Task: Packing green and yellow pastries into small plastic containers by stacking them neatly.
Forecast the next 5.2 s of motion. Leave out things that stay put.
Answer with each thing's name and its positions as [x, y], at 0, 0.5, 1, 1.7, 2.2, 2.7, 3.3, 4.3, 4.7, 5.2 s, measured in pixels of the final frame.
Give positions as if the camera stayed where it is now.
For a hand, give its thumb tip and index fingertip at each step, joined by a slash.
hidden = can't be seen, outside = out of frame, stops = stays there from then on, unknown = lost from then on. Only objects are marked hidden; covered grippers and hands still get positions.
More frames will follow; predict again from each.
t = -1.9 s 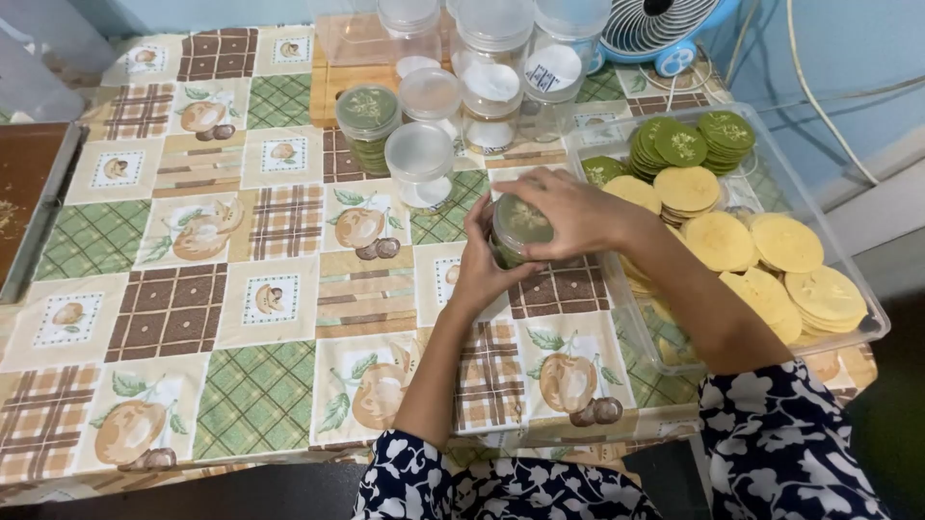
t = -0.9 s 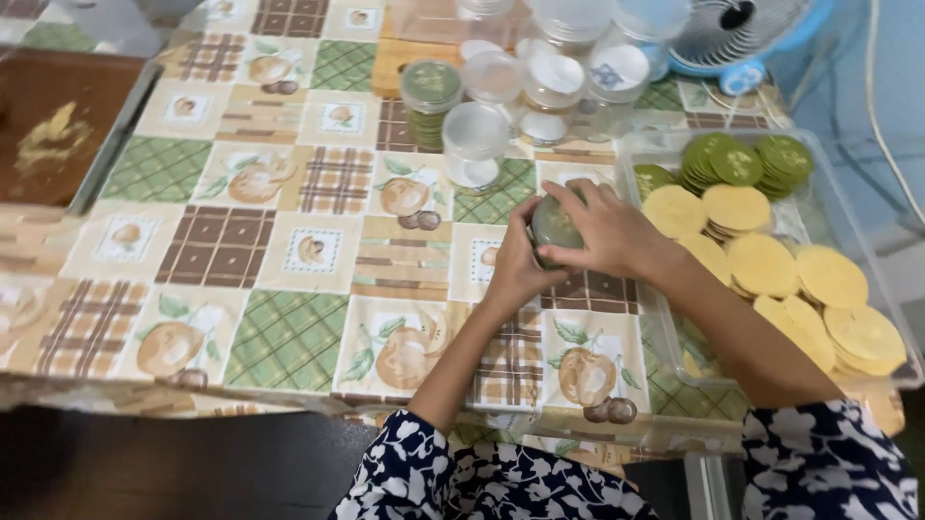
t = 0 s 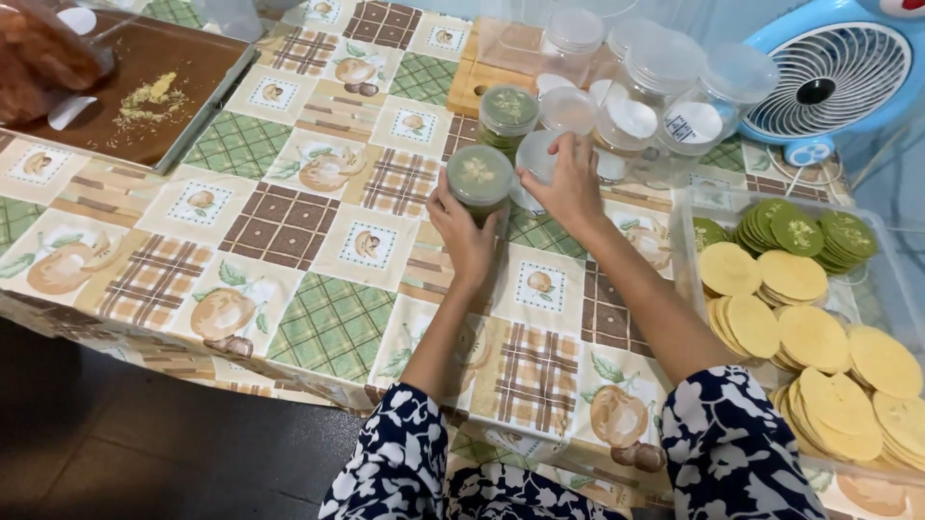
lidded jar of green pastries: [478, 183] [462, 159] [454, 126] [464, 119] stops
clear plastic jar: [539, 173] [579, 195] [577, 205] [601, 249] [632, 261] [640, 289] [638, 295] [642, 289] [654, 290] [653, 294]
translucent round jar lid: [543, 155] [585, 175] [584, 187] [611, 229] [647, 246] [671, 267] [668, 275] [690, 262] [749, 213] [658, 235]
left hand: [499, 218]/[440, 170] [485, 190]/[425, 154] [481, 159]/[423, 131] [626, 297]/[585, 204] [654, 310]/[626, 227] [657, 333]/[638, 247] [670, 333]/[649, 250] [665, 339]/[639, 253] [664, 331]/[642, 248] [670, 344]/[638, 260]
right hand: [518, 176]/[553, 153] [558, 201]/[590, 169] [559, 208]/[585, 177] [582, 246]/[624, 197] [620, 276]/[650, 216] [666, 248]/[660, 223] [675, 259]/[629, 247] [660, 304]/[668, 219] [705, 223]/[772, 194] [632, 248]/[679, 228]

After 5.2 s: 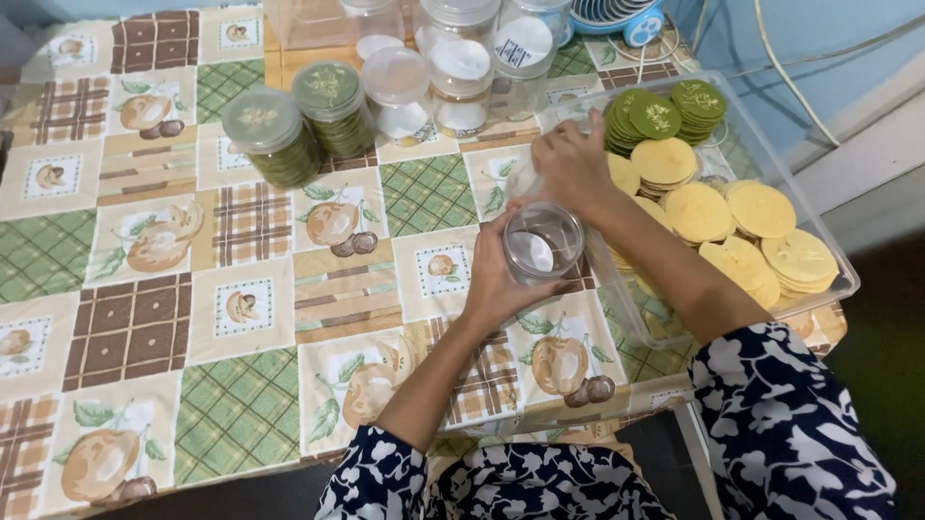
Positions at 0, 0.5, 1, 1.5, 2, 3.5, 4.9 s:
round green pastry: [581, 146] [581, 146] [581, 146] [569, 145] [567, 141] [564, 194] [538, 246]
left hand: [568, 289]/[512, 217] [566, 284]/[513, 204] stops
right hand: [509, 200]/[543, 164] [578, 101]/[589, 107] [668, 102]/[675, 99] [570, 172]/[581, 150] [573, 163]/[587, 147] [557, 212]/[543, 162] [532, 236]/[523, 241]

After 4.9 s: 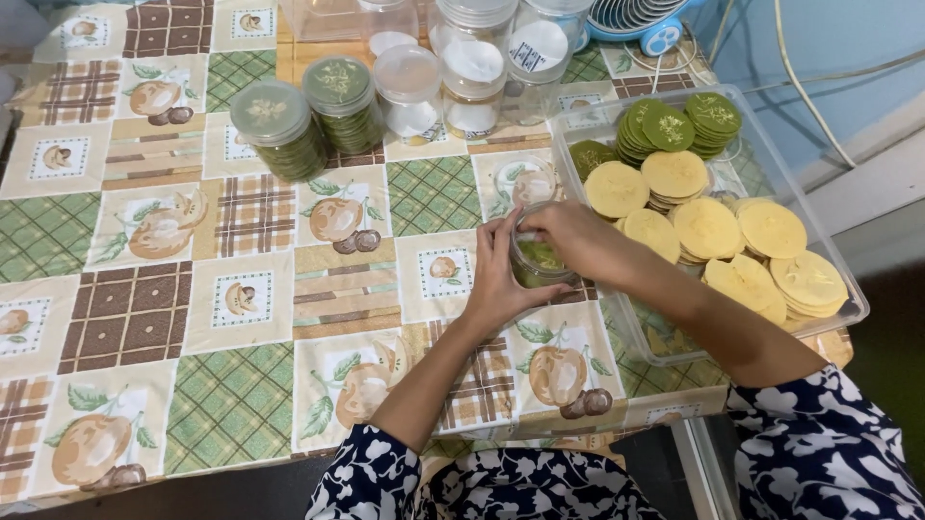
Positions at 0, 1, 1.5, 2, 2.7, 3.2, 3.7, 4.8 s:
round green pastry: [593, 156] [593, 156] [588, 131] [586, 148] [573, 161] [549, 242] [540, 244] [540, 244]
right hand: [535, 244]/[526, 249] [580, 185]/[590, 157] [568, 168]/[601, 118] [583, 154]/[593, 136] [607, 139]/[596, 135] [543, 235]/[543, 237] [559, 202]/[553, 194] [578, 158]/[590, 147]

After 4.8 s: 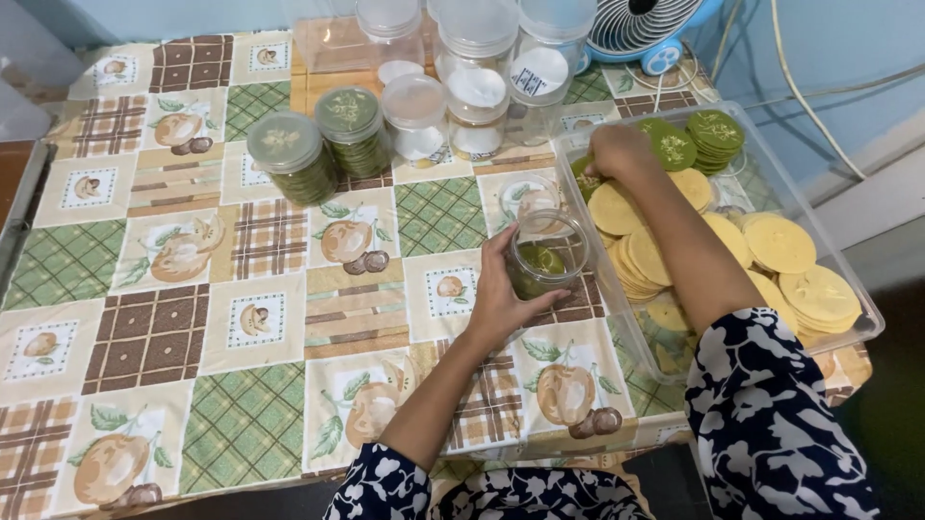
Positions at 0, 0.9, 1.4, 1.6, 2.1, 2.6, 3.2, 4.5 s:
round green pastry: [585, 170] [560, 216] [547, 255] [544, 255] [542, 258] [542, 258] [542, 258] hidden
round green pastry: [671, 146] [671, 146] [671, 146] [671, 146] [670, 145] [669, 145] [667, 139] [539, 256]
right hand: [584, 174]/[595, 163] [578, 196]/[575, 195] [545, 248]/[544, 245] [542, 247]/[543, 245] [605, 158]/[603, 149] [678, 138]/[704, 164] [689, 132]/[700, 125] [542, 255]/[537, 248]

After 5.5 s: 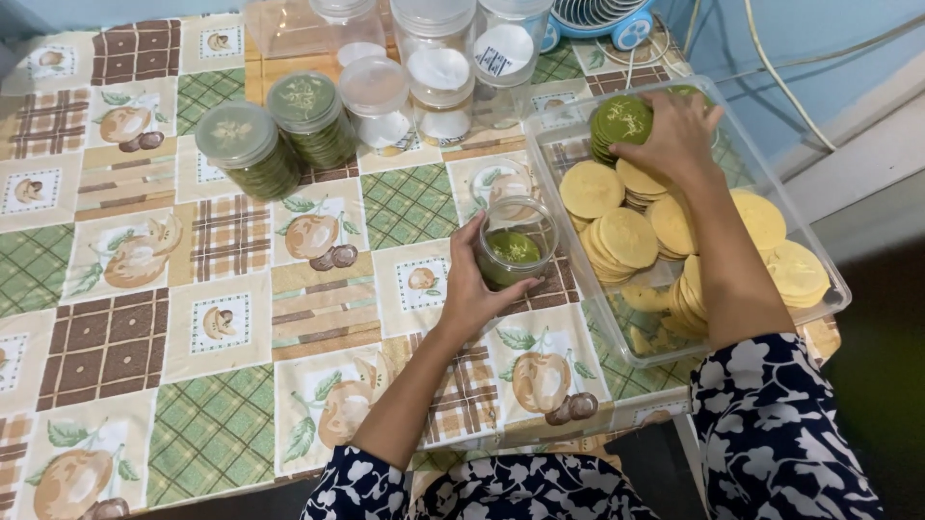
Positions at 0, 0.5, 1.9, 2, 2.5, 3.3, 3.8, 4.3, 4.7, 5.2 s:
round green pastry: [624, 120] [631, 114] [515, 241] [517, 244] [511, 247] [511, 247] [511, 247] [511, 247] hidden hidden
round green pastry: hidden hidden [616, 125] [616, 125] [616, 125] [617, 121] [607, 98] [516, 202] [510, 245] [510, 246]
right hand: [603, 150]/[637, 98] [614, 144]/[647, 91] [518, 234]/[507, 221] [518, 239]/[506, 233] [517, 237]/[504, 238] [595, 146]/[631, 102] [596, 141]/[601, 88] [532, 189]/[519, 168] [506, 235]/[501, 228] [511, 223]/[503, 226]

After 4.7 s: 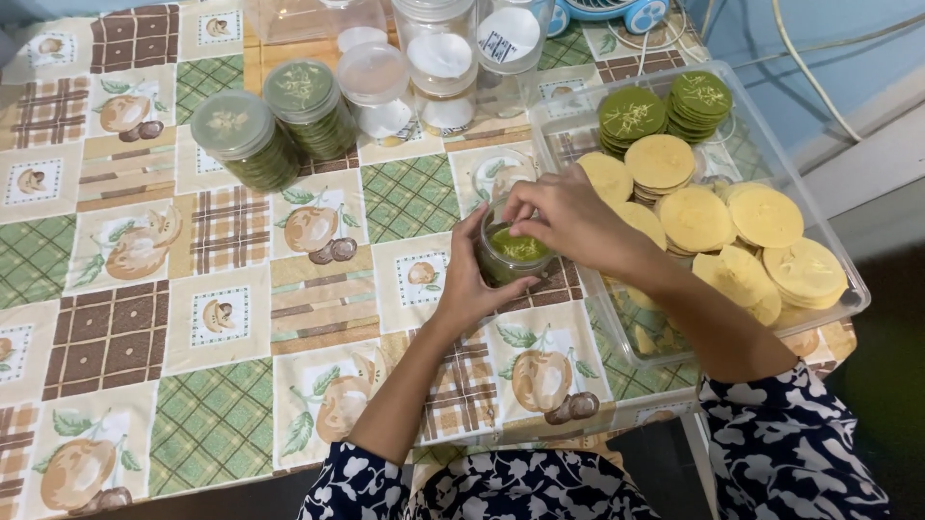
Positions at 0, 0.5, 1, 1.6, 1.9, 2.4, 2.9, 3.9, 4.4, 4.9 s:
round green pastry: [632, 113] [632, 113] [630, 112] [637, 105] [627, 87] [527, 196] [519, 242] stops
round green pastry: hidden hidden hidden hidden hidden [634, 112] [634, 112] [631, 113] [648, 89] [553, 148]
right hand: [514, 232]/[509, 224] [519, 220]/[511, 223] [610, 129]/[635, 92] [613, 136]/[652, 74] [612, 124]/[619, 73] [540, 187]/[534, 155] [513, 238]/[510, 233] [613, 131]/[647, 101] [624, 115]/[659, 82] [566, 133]/[546, 131]

